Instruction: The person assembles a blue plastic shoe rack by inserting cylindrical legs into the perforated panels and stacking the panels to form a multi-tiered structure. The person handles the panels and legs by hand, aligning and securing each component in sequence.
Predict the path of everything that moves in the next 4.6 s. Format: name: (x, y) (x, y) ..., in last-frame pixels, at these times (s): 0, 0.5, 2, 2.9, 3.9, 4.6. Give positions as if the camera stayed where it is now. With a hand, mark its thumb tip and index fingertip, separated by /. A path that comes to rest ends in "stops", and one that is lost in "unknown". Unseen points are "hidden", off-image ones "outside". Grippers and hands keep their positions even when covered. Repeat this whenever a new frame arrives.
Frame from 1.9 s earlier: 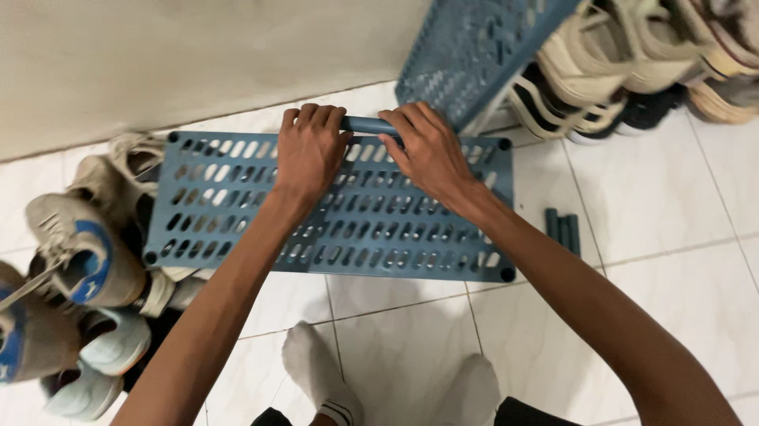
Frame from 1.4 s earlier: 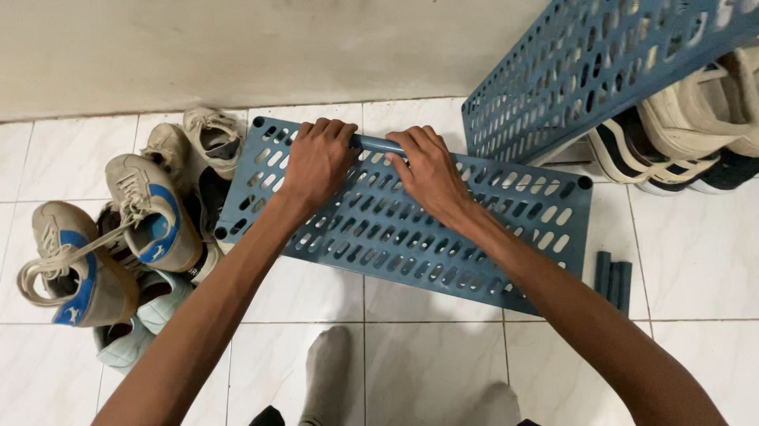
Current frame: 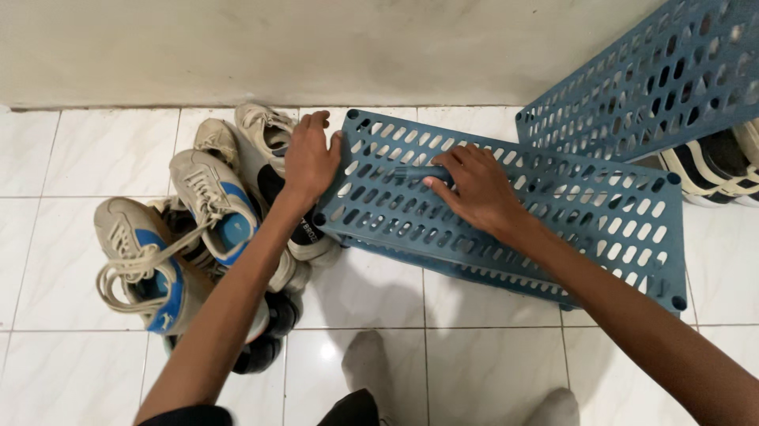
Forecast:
blue plastic tube leg: (457, 176) (451, 176) (370, 99) (366, 94) stops
left hand: (338, 132)/(327, 114) (366, 133)/(347, 118) (362, 131)/(347, 114) (357, 129)/(346, 109) (353, 125)/(350, 105) (356, 132)/(348, 115)
right hand: (428, 185)/(438, 165) (421, 184)/(427, 164) (349, 113)/(363, 113) (349, 112)/(360, 112) stops

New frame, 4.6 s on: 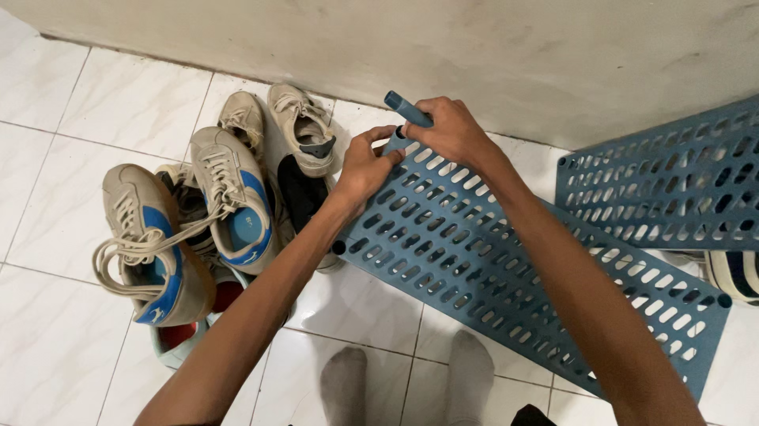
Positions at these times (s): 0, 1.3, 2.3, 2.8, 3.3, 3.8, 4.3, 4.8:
blue plastic tube leg: (422, 118) (430, 121) (449, 139) (440, 142) (444, 147) (539, 206) (650, 298) (704, 352)
left hand: (400, 155)/(395, 131) (392, 142)/(395, 141) (377, 174)/(366, 181) (376, 180)/(362, 196) (377, 179)/(365, 168) (464, 195)/(473, 164) (575, 272)/(598, 241) (649, 307)/(674, 272)
right hand: (407, 132)/(415, 136) (405, 143)/(407, 136) (406, 134)/(416, 122) (400, 127)/(411, 128) (404, 135)/(415, 133) (489, 196)/(513, 171) (608, 275)/(639, 261) (670, 319)/(714, 301)

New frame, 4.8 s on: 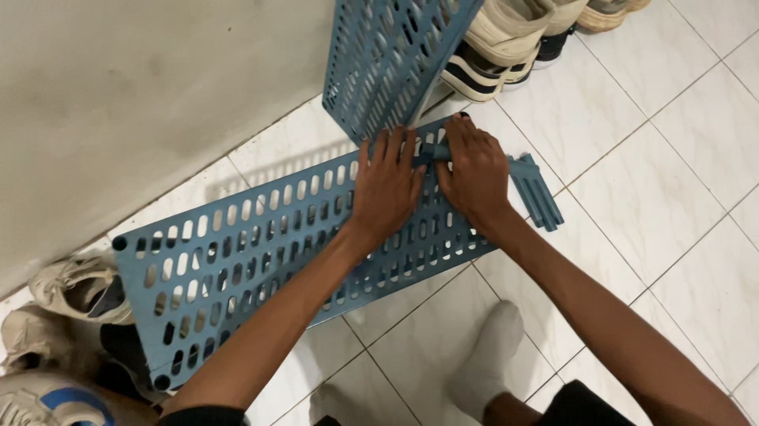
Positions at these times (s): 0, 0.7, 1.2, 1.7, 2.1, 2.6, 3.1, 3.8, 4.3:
blue plastic tube leg: (479, 161) (493, 164) (506, 176) (502, 175) (505, 173) (416, 190) (321, 209) (161, 262) (144, 227)
left hand: (422, 167)/(410, 128) (436, 188)/(428, 151) (465, 205)/(460, 165) (467, 209)/(457, 168) (447, 290)/(448, 224) (388, 242)/(370, 214) (279, 239)/(274, 213) (162, 283)/(145, 269) (165, 265)/(146, 250)
right hand: (445, 159)/(449, 123) (458, 165)/(464, 133) (475, 187)/(480, 145) (477, 186)/(481, 161) (475, 177)/(474, 151) (381, 197)/(372, 175) (299, 234)/(291, 210) (168, 250)/(162, 237) (136, 261)/(137, 238)

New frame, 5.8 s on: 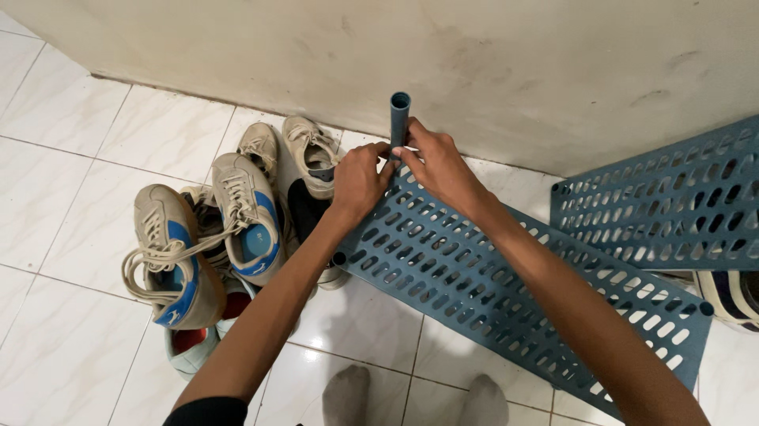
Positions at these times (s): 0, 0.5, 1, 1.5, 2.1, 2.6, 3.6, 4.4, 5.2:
blue plastic tube leg: (400, 125) (405, 127) (406, 123) (405, 122) (403, 118) (408, 110) (351, 116) stops
blue plastic tube leg: outside outside outside outside outside outside outside hidden (676, 423)
left hand: (394, 163)/(390, 154) (400, 169)/(393, 146) (399, 166)/(392, 146) (396, 166)/(389, 149) (397, 165)/(390, 150) (414, 161)/(403, 152) (562, 274)/(583, 244) (674, 352)/(717, 339) (665, 403)/(678, 392)
right hand: (395, 148)/(399, 130) (396, 149)/(402, 136) (395, 148)/(402, 133) (392, 150)/(402, 134) (391, 151)/(407, 141) (416, 150)/(430, 133) (573, 266)/(602, 255) (721, 341)/(747, 332) (705, 406)/(715, 407)

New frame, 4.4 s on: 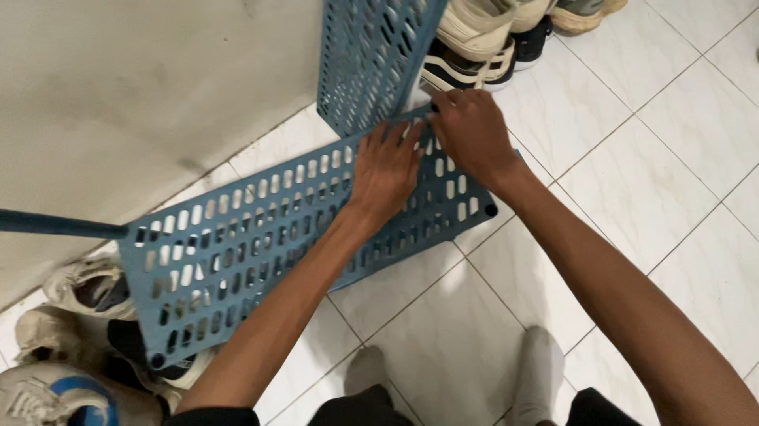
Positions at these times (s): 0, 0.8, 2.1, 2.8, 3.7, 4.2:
blue plastic tube leg: hidden (537, 172) (543, 102) (471, 90) (457, 70) (449, 54)
left hand: (418, 155)/(421, 123) (504, 176)/(503, 160) (533, 116)/(526, 104) (450, 123)/(450, 116) (440, 112)/(432, 87) (440, 113)/(433, 96)
right hand: (432, 119)/(436, 99) (524, 152)/(529, 146) (527, 112)/(530, 99) (447, 93)/(468, 80) (445, 97)/(447, 72) (441, 85)/(447, 65)

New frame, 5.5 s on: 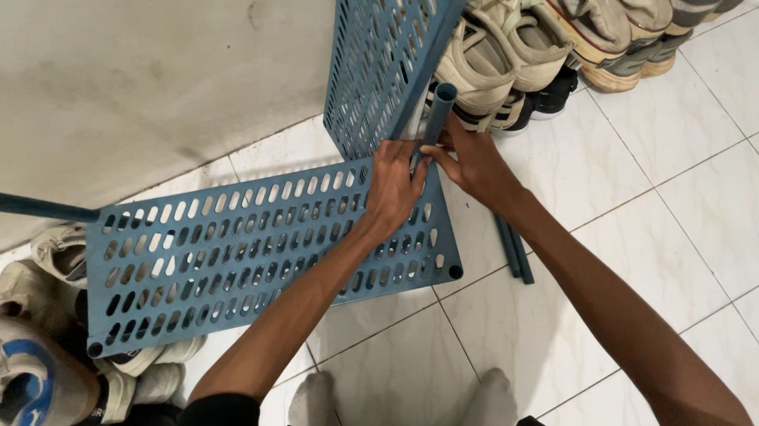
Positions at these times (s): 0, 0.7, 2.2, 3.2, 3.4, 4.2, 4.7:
left hand: (424, 161)/(419, 144) (426, 162)/(419, 147) (420, 160)/(416, 141) (412, 175)/(405, 145) (401, 179)/(393, 150) (486, 192)/(487, 174) (530, 202)/(537, 186)
right hand: (423, 149)/(430, 103) (429, 150)/(422, 119) (425, 153)/(427, 123) (418, 155)/(428, 122) (417, 144)/(432, 127) (500, 141)/(506, 134) (546, 192)/(555, 185)

